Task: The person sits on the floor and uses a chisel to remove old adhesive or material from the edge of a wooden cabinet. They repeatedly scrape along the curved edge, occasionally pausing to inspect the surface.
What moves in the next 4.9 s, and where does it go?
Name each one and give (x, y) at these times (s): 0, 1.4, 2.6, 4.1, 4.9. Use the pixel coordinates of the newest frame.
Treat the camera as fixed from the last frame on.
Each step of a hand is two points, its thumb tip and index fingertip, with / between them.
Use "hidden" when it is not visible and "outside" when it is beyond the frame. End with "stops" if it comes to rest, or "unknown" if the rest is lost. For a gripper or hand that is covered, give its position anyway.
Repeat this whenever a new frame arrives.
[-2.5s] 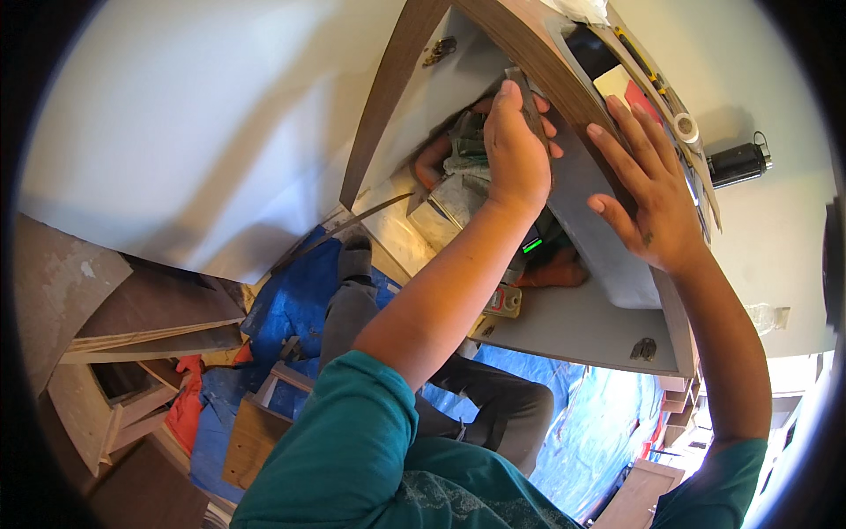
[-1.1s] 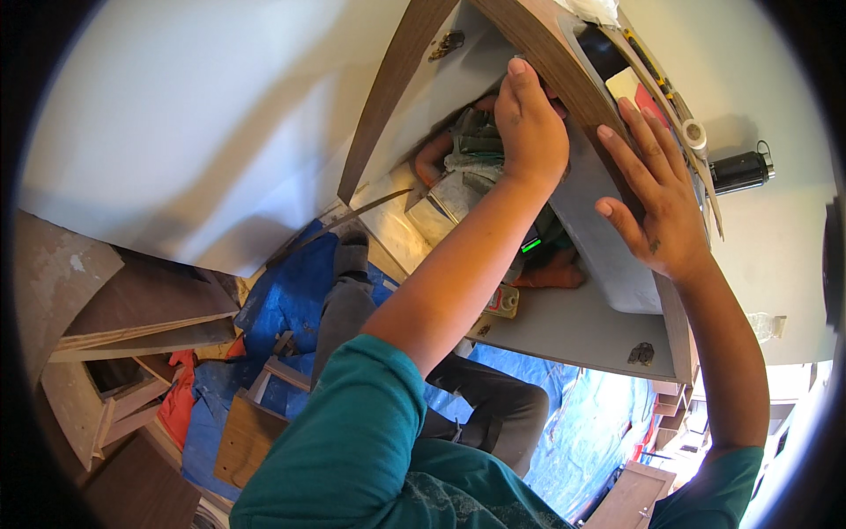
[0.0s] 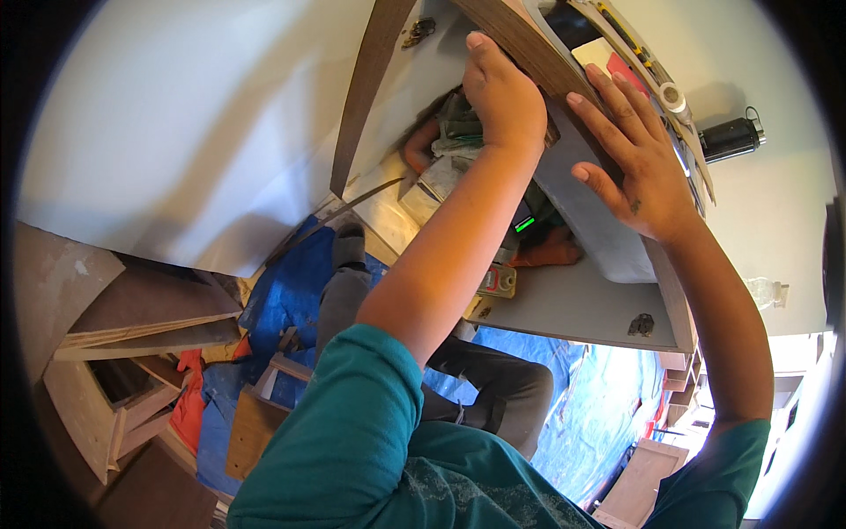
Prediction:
flat metal chisel blade: (539, 106) (535, 100) (528, 100) (519, 95) (510, 81)
left hand: (464, 33)/(510, 36) (464, 20)/(508, 24) (457, 19)/(497, 22) (446, 19)/(481, 17) (449, 2)/(478, 10)

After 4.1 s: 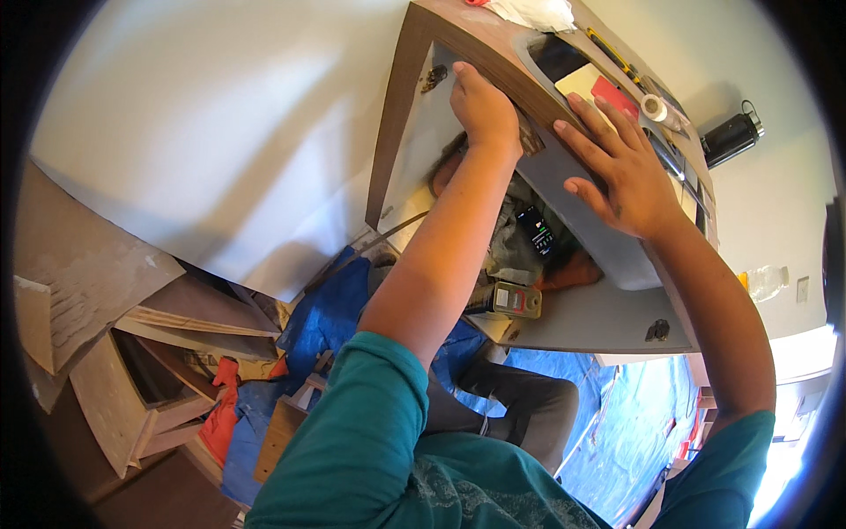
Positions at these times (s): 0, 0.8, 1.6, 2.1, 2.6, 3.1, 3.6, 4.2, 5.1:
flat metal chisel blade: (521, 126) (513, 114) (491, 121) (487, 129) (505, 114) (518, 124) (523, 120) (514, 118) (508, 110)
left hand: (451, 65)/(482, 59) (453, 50)/(479, 52) (475, 75)/(479, 73) (441, 89)/(482, 87) (456, 69)/(499, 77) (451, 59)/(492, 64) (453, 56)/(486, 57) (448, 58)/(474, 50) (447, 51)/(470, 49)

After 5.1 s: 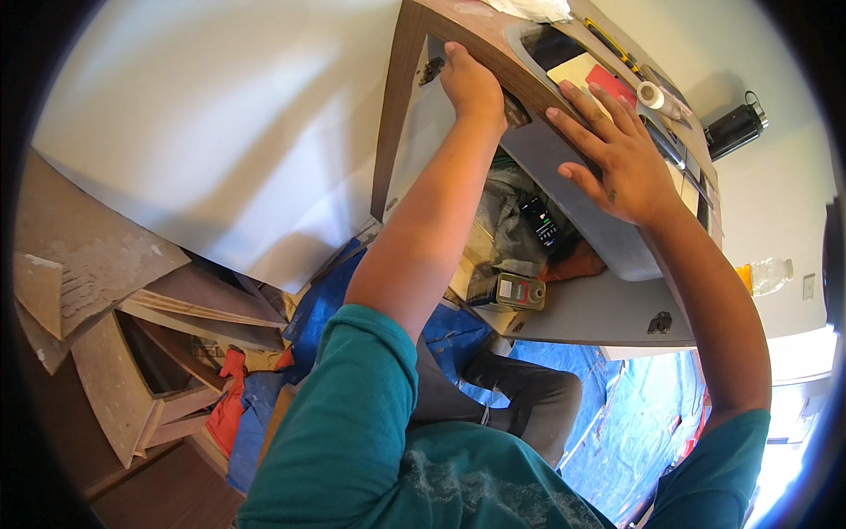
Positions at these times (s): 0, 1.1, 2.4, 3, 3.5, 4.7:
flat metal chisel blade: (508, 103) (489, 94) (471, 95) (470, 99) (482, 93) (488, 90)
left hand: (445, 46)/(469, 43) (437, 41)/(461, 40) (451, 60)/(455, 50) (437, 56)/(459, 55) (436, 46)/(472, 50) (430, 31)/(452, 45)

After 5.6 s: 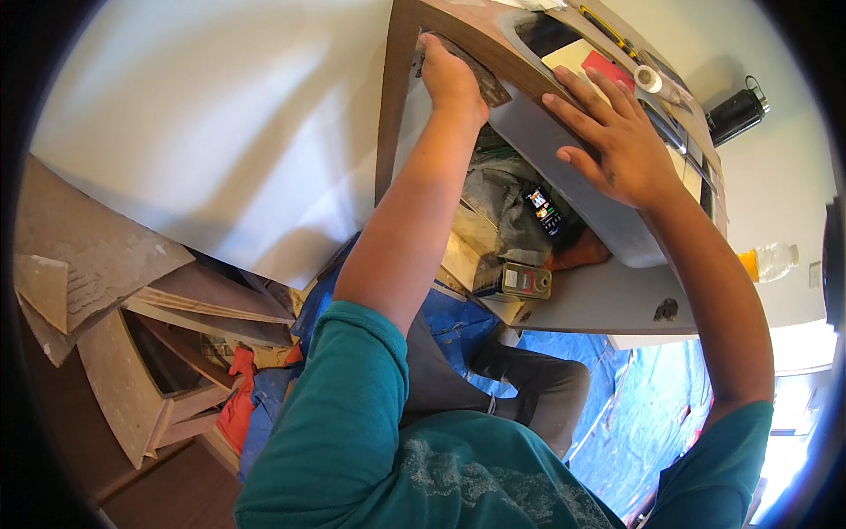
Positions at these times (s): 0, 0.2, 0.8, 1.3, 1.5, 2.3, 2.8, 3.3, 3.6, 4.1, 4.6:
flat metal chisel blade: (478, 77) (476, 74) (493, 80) (477, 74) (479, 76) (475, 73) (481, 74) (448, 92) (453, 75) (471, 97) (473, 266)
left hand: (423, 35)/(448, 33) (419, 34)/(451, 31) (424, 24)/(444, 30) (413, 29)/(435, 35) (414, 25)/(434, 33) (407, 24)/(433, 28) (408, 23)/(434, 30) (433, 48)/(432, 47) (436, 37)/(433, 27) (459, 56)/(463, 44) (498, 245)/(491, 249)

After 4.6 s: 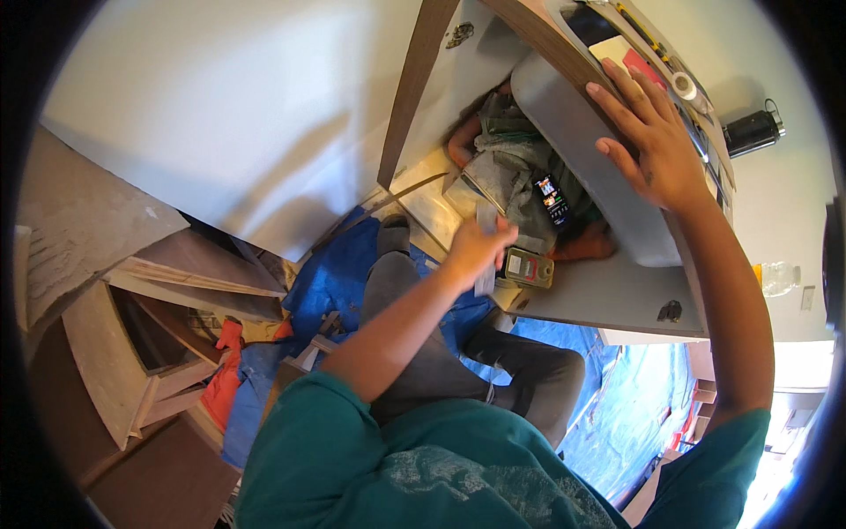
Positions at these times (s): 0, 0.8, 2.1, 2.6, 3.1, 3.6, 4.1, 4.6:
flat metal chisel blade: (485, 247) (467, 274) (504, 335) (513, 326) (528, 330) (512, 320) (507, 302) (528, 265)
left hand: (513, 228)/(505, 231) (482, 271)/(477, 277) (495, 281)/(496, 289) (461, 298)/(457, 299) (460, 288)/(454, 296) (501, 127)/(505, 126) (472, 6)/(471, 3) (466, 53)/(471, 50)
right hand: (605, 141)/(596, 88) (526, 35)/(513, 34) (498, 336)/(491, 334) (510, 323)/(501, 318) (537, 318)/(519, 317) (495, 321)/(503, 311) (493, 315)/(499, 287) (512, 282)/(526, 248)

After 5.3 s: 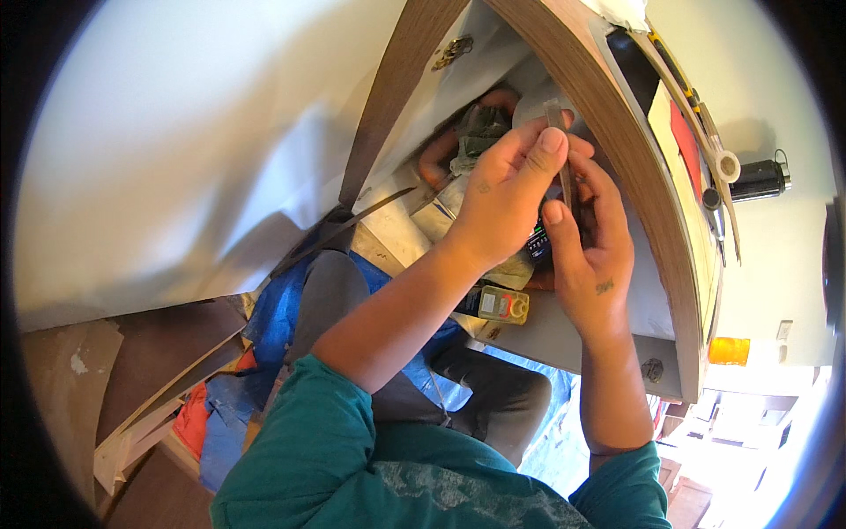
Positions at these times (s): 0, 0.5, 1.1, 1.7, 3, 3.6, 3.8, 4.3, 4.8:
flat metal chisel blade: (564, 165) (582, 173) (585, 173) (574, 163) (593, 176) (591, 180) (593, 180) (592, 174) (590, 164)
left hand: (550, 127)/(579, 130) (568, 127)/(600, 124) (572, 130)/(599, 121) (560, 121)/(589, 121) (594, 140)/(571, 174) (590, 141)/(564, 173) (594, 140)/(568, 171) (592, 129)/(570, 167) (588, 112)/(569, 159)
right hand: (548, 205)/(569, 157) (570, 212)/(594, 167) (567, 204)/(593, 168) (562, 197)/(585, 162) (617, 204)/(585, 196) (616, 196)/(585, 201) (615, 197)/(596, 218) (616, 191)/(605, 229) (617, 185)/(587, 183)

